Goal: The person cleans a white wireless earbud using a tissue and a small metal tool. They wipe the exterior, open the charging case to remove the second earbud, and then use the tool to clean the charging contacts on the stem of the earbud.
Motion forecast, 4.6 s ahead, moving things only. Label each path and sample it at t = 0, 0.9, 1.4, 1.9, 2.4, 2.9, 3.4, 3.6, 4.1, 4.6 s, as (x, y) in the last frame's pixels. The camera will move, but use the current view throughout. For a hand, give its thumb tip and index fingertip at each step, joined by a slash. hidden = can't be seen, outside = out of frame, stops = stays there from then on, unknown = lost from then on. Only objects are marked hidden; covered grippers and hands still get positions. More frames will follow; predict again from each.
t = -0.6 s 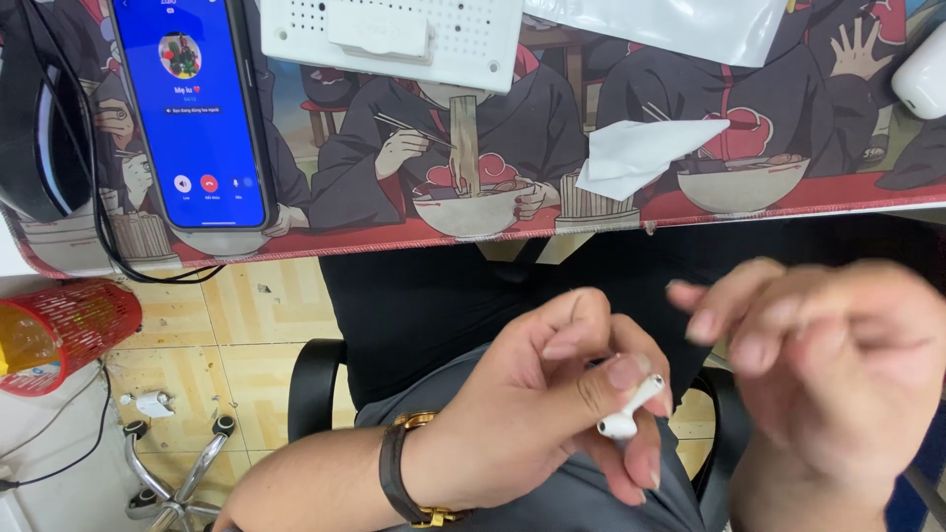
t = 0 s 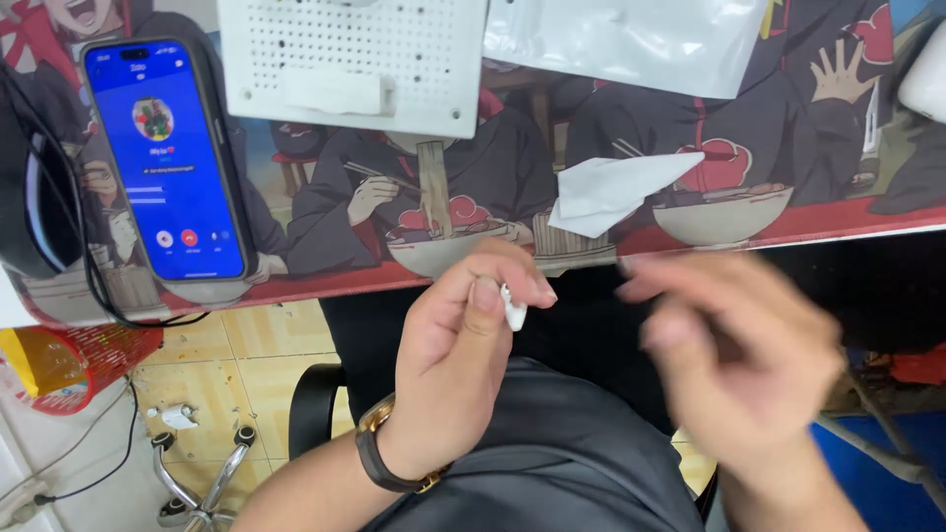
white wireless earbud: (513, 310) (670, 284) (732, 318) (798, 347) (804, 388) (451, 437) (449, 354) (462, 328) (467, 317) (469, 318)
left hand: (485, 285)/(534, 305) (679, 212)/(686, 234) (791, 296)/(791, 259) (869, 326)/(860, 293) (803, 388)/(805, 387) (441, 421)/(491, 413) (423, 330)/(494, 349) (442, 308)/(493, 332) (451, 298)/(490, 339) (455, 297)/(494, 338)
right hand: (696, 296)/(663, 264) (659, 285)/(693, 273) (742, 359)/(770, 308) (789, 378)/(833, 347) (771, 424)/(821, 382) (499, 447)/(535, 398) (455, 375)/(468, 402) (464, 345)/(470, 379) (460, 331)/(487, 351) (462, 329)/(485, 344)

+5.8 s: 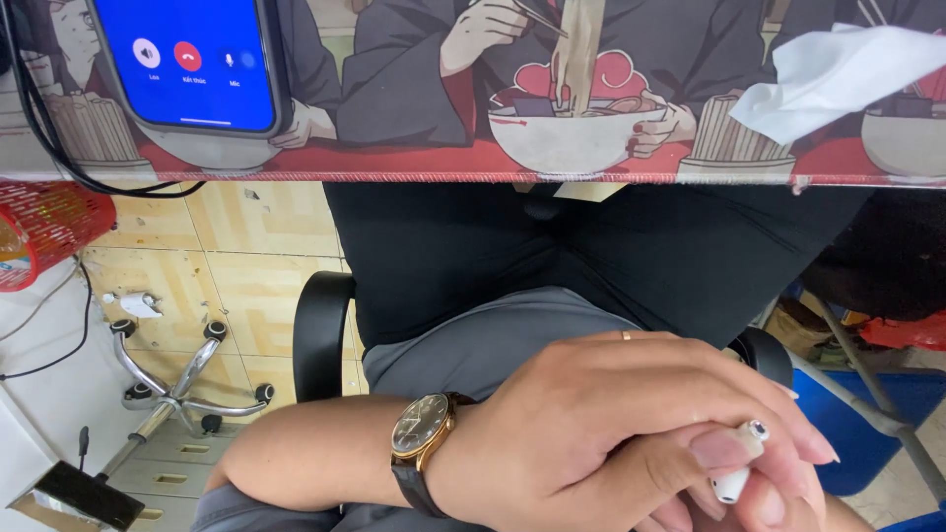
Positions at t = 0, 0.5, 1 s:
left hand: (731, 421)/(804, 457) (711, 399)/(806, 450) (724, 425)/(788, 414)

